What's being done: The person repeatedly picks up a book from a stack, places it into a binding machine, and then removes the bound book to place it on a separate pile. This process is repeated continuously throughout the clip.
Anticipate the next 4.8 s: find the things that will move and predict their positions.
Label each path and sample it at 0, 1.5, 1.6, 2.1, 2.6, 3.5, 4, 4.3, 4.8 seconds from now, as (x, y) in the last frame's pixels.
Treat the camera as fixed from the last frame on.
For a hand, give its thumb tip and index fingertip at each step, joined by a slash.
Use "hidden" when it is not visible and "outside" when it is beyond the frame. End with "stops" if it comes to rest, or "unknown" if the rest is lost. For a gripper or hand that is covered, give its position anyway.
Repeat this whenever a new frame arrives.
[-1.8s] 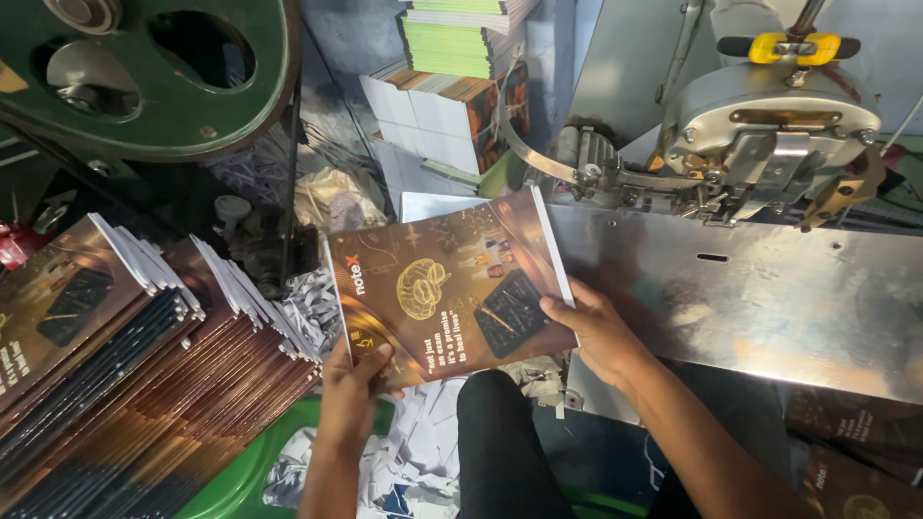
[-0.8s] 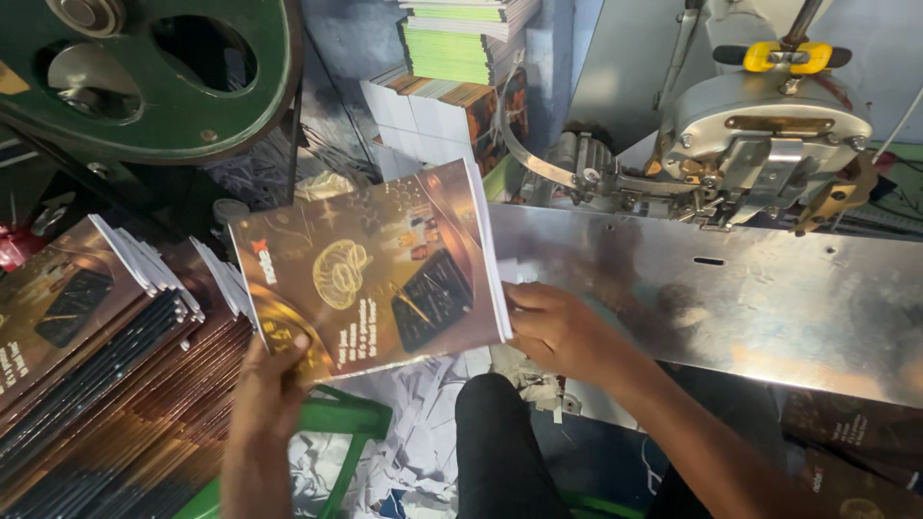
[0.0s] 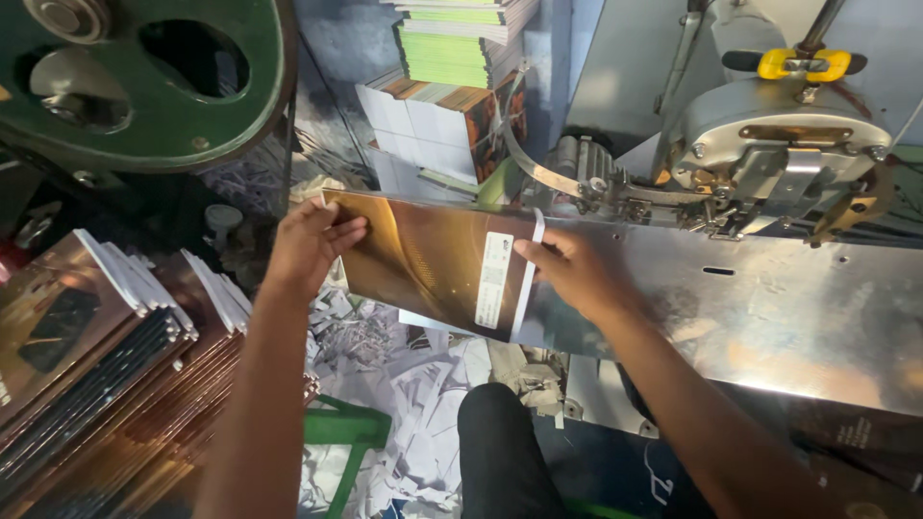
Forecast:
brown glossy noteX notebook: (430, 265) (579, 297) (588, 299) (629, 304) (644, 312) (713, 329) (726, 330) (783, 335) (819, 340)
left hand: (331, 206)/(337, 203) (488, 226)/(482, 233) (496, 229)/(489, 238) (534, 234)/(526, 239) (550, 242)/(542, 253) (606, 266)/(611, 245) (618, 270)/(625, 245) (657, 275)/(677, 245) (692, 299)/(699, 263)
right hand: (522, 247)/(512, 243) (678, 255)/(692, 281) (687, 257)/(702, 284) (735, 268)/(762, 282) (755, 285)/(767, 246) (829, 299)/(840, 254) (820, 291)/(833, 258) (756, 288)/(766, 246) (787, 296)/(796, 256)

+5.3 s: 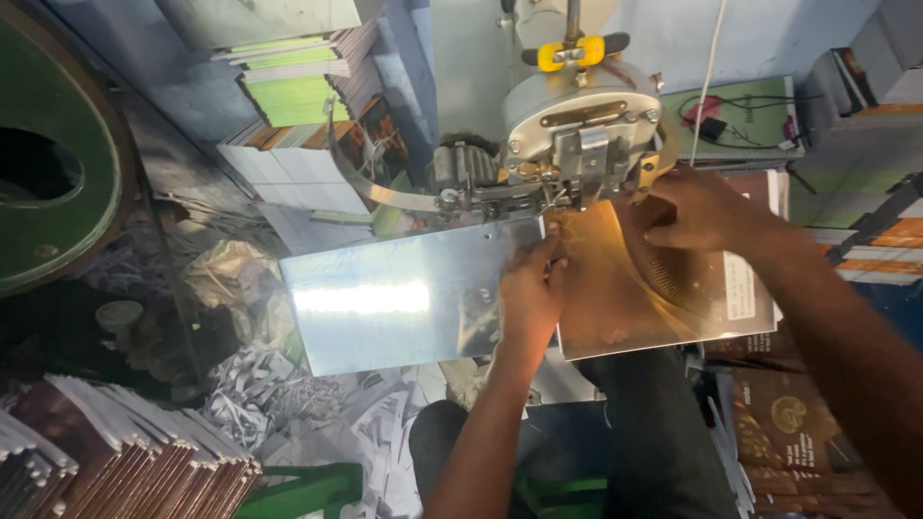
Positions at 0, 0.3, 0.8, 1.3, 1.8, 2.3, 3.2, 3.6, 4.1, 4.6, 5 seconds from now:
brown glossy noteX notebook: (663, 267) (659, 268) (800, 246) outside (912, 365) (793, 413) stops
left hand: (563, 262)/(556, 227) (558, 262)/(535, 238) (562, 270)/(542, 257) (570, 277)/(552, 255) (569, 277)/(554, 253) (569, 280)/(555, 252) (566, 285)/(553, 242) (556, 295)/(549, 265) (484, 326)/(470, 323) (420, 349)/(407, 347) (335, 378)/(321, 363)
right hand: (654, 236)/(633, 189) (674, 234)/(651, 192) (807, 188)/(805, 173) outside outside/(914, 382) (896, 459)/(883, 400) (759, 272)/(792, 213) (659, 275)/(665, 231) (518, 290)/(507, 260) (438, 277)/(423, 231) (431, 273)/(419, 226)

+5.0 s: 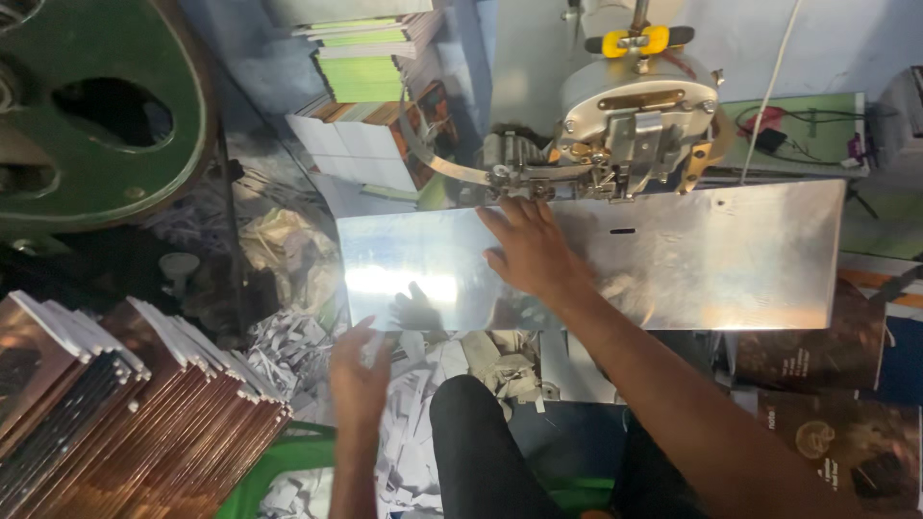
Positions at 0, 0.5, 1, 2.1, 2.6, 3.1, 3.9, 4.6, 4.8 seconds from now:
brown glossy noteX notebook: (26, 360) (26, 360) (26, 360) outside outside (151, 373) (391, 289) (398, 279) (395, 283)
left hand: (386, 341)/(375, 325) (183, 388)/(151, 365) (106, 414)/outside (92, 438)/(93, 420) (160, 410)/(148, 394) (179, 432)/(179, 403) (314, 284)/(281, 263) (316, 331)/(325, 319) (337, 358)/(339, 340)
right hand: (487, 254)/(482, 207) (487, 256)/(481, 208) (483, 255)/(475, 207) (361, 291)/(361, 256) (192, 341)/(192, 351) (321, 333)/(307, 316) (493, 284)/(480, 263) (503, 281)/(488, 256) (495, 283)/(480, 258)

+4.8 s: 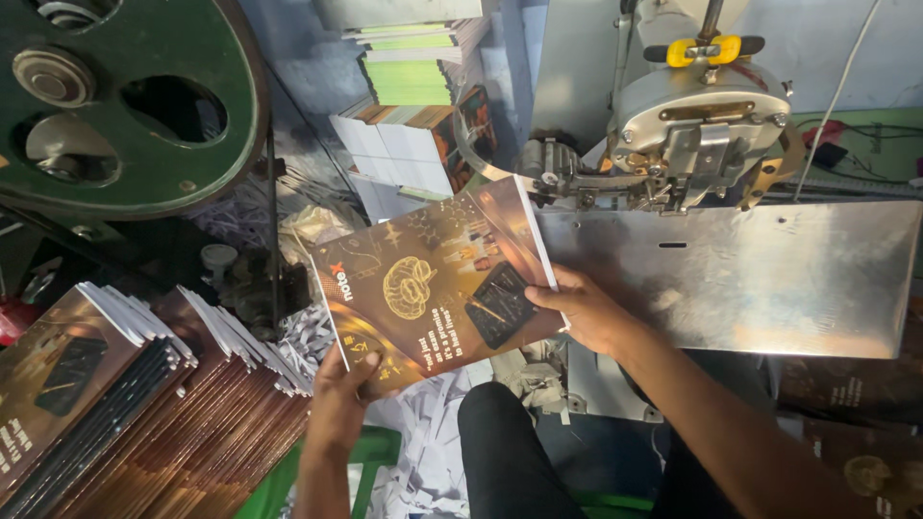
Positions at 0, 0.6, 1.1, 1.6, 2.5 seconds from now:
brown glossy noteX notebook: (437, 285) (375, 289) (373, 285) (431, 280) (513, 286)
left hand: (369, 357)/(372, 339) (325, 371)/(316, 352) (236, 284)/(271, 286) (341, 244)/(342, 239) (431, 241)/(415, 246)
right hand: (531, 292)/(516, 266) (513, 347)/(497, 312) (479, 313)/(467, 300) (526, 254)/(513, 254) (598, 242)/(610, 262)

